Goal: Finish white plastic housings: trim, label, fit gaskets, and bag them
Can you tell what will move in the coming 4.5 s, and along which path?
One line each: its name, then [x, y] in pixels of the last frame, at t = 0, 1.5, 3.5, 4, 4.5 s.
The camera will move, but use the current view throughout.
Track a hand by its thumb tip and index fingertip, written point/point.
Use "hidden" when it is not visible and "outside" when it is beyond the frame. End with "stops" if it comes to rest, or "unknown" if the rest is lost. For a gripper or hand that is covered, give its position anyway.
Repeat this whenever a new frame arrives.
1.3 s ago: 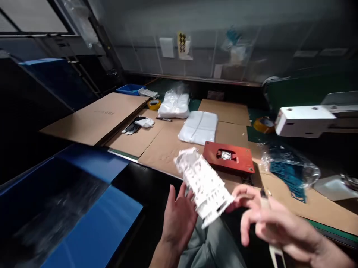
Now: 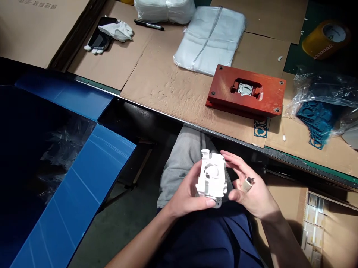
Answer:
white plastic housing: [213, 179] [192, 173] hidden hidden [169, 168]
cream-handled utility knife: [247, 185] [246, 186] [232, 184] [242, 183] [235, 177]
left hand: [215, 203]/[213, 161] [185, 181]/[195, 158] unknown
right hand: [227, 193]/[222, 159] [225, 184]/[223, 161] [235, 192]/[213, 178] [231, 189]/[216, 180] [234, 182]/[223, 170]

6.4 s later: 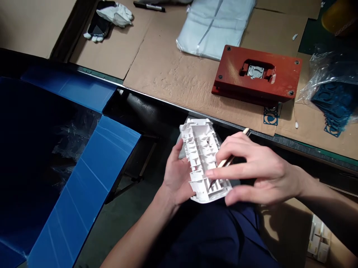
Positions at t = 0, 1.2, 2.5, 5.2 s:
white plastic housing: [205, 160] [165, 140] [163, 140] [211, 195]
cream-handled utility knife: [229, 156] [233, 164] [227, 169] [255, 154]
left hand: [186, 140]/[211, 141] [186, 146]/[162, 126] [185, 146]/[160, 127] [201, 162]/[229, 173]
right hand: [225, 195]/[209, 177] [217, 170]/[222, 147] [210, 178]/[215, 160] [247, 155]/[238, 158]

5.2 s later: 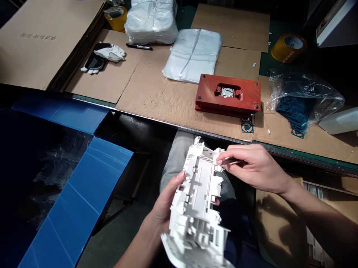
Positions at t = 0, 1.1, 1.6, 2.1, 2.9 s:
white plastic housing: [197, 203] [200, 176] [206, 175] [213, 173] [217, 187]
cream-handled utility knife: [232, 161] hidden outside outside [273, 160]
cotton swab: [267, 126] [289, 126] outside outside [271, 137]
left hand: [186, 173]/[213, 180] [189, 168]/[206, 167] unknown
right hand: [226, 162]/[219, 166] [288, 117]/[285, 108] outside outside [249, 150]/[251, 141]

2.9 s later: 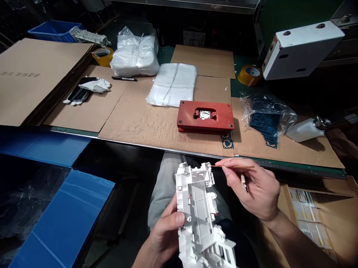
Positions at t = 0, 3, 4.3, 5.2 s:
white plastic housing: [200, 216] [203, 208] [196, 241] [197, 245]
cream-handled utility knife: [244, 182] [270, 220] [218, 237] [220, 244]
cotton swab: [232, 166] [244, 141] stops
grey label with yellow strips: hidden [241, 202] [195, 232] [197, 238]
left hand: [187, 218]/[197, 185] [194, 203]/[197, 181] [205, 252]/[185, 203] [208, 257]/[186, 208]
right hand: [225, 173]/[223, 167] [248, 210]/[248, 197] [197, 247]/[198, 228] [199, 250]/[198, 230]

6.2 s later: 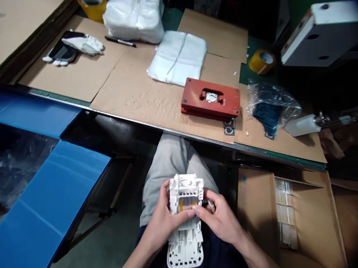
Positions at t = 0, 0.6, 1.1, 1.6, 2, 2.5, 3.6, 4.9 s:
white plastic housing: [186, 220] [183, 195] [184, 199] [183, 177] [182, 180] [182, 180] [182, 180] [238, 74]
cream-handled utility knife: [208, 205] hidden hidden [226, 186] [219, 182] [218, 183] [209, 201] hidden
grey label with yellow strips: [187, 208] [182, 187] [184, 191] hidden hidden hidden hidden [235, 84]
dark teal square gasket: [229, 129] [229, 127] [238, 127] [194, 182] [186, 179] [185, 179] [184, 179] hidden
left hand: [196, 207]/[181, 181] [190, 181]/[183, 171] [191, 185]/[183, 171] [188, 179]/[179, 172] [184, 180]/[176, 181] [183, 181]/[177, 179] [185, 184]/[175, 180] [162, 164]/[159, 154]
right hand: [194, 206]/[189, 195] [229, 125]/[230, 126] [243, 124]/[241, 125] [203, 181]/[208, 164] [196, 178]/[203, 161] [195, 178]/[201, 161] [189, 194]/[178, 177] [254, 58]/[266, 31]

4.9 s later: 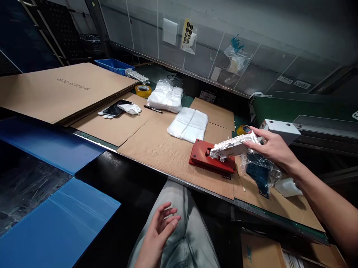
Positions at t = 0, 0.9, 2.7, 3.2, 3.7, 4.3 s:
white plastic housing: [235, 146] [228, 132] hidden [182, 230] [195, 252] [203, 251]
cream-handled utility knife: hidden hidden hidden [252, 232] [254, 238] [270, 259]
grey label with yellow strips: [234, 151] [225, 140] hidden [183, 234] [200, 250] [211, 251]
clear plastic bag: hidden hidden [194, 153] [219, 223] [237, 222] [234, 219]
left hand: [178, 214]/[171, 203] [212, 191]/[208, 181] unknown
right hand: [244, 141]/[248, 128] [233, 139]/[232, 114] [198, 172]/[203, 169] [240, 215]/[235, 228] [237, 219]/[230, 218] [251, 253]/[234, 243]

